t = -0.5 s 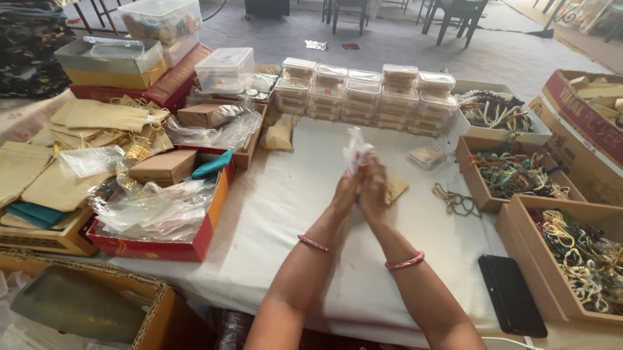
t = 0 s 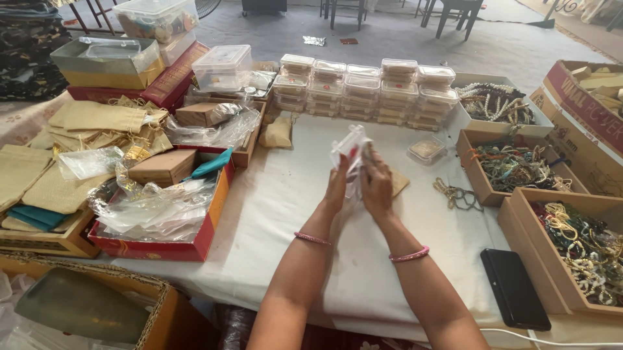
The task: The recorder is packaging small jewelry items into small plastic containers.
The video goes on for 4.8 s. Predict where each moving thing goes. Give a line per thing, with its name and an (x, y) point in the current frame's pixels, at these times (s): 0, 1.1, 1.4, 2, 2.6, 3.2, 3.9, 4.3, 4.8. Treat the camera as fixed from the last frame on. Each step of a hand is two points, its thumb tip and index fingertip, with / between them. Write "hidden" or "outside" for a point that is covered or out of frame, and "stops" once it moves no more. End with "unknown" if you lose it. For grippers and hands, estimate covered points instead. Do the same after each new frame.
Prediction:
clear hinged plastic container: (349, 156) (374, 172) (357, 156) (367, 167) (347, 155) (369, 151) (340, 152) (324, 148) (339, 157)
off-white wiping cloth: (367, 158) (395, 157) (366, 149) (391, 176) (355, 174) (359, 171) (348, 169) (340, 194) (353, 145)
left hand: (339, 155)/(355, 147) (364, 161)/(380, 158) (354, 159)/(369, 154) (372, 172)/(370, 154) (346, 159)/(332, 137) (365, 172)/(349, 139) (334, 152)/(345, 146) (318, 149)/(327, 141) (338, 156)/(352, 153)
right hand: (362, 169)/(363, 153) (392, 157)/(397, 143) (361, 165)/(369, 144) (398, 157)/(391, 152) (346, 181)/(353, 167) (346, 183)/(366, 149) (338, 182)/(347, 160) (342, 183)/(339, 176) (345, 176)/(344, 160)

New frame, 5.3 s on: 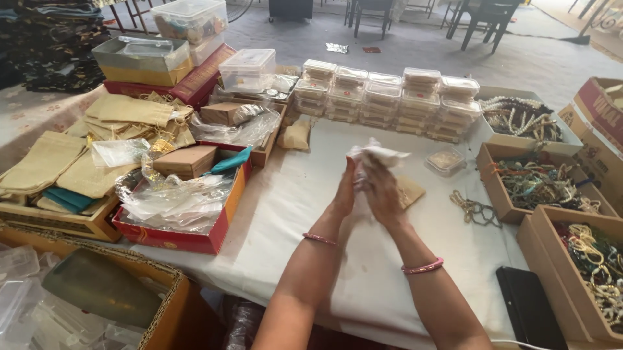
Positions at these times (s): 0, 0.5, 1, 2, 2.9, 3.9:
clear hinged plastic container: (362, 165) (337, 147) (361, 162) (342, 171) (342, 171) (348, 182)
off-white wiping cloth: (382, 158) (365, 175) (444, 164) (471, 176) stops
small tan jute pouch: (408, 192) (408, 192) (408, 192) (398, 159) (363, 171) (348, 187)
left hand: (347, 156)/(370, 149) (331, 157)/(320, 134) (330, 149)/(344, 149) (387, 185)/(380, 161) (371, 180)/(365, 167) (346, 179)/(334, 161)
right hand: (366, 180)/(367, 163) (356, 197)/(350, 174) (426, 175)/(434, 157) (408, 167)/(407, 154) (373, 181)/(369, 170) (352, 196)/(345, 187)

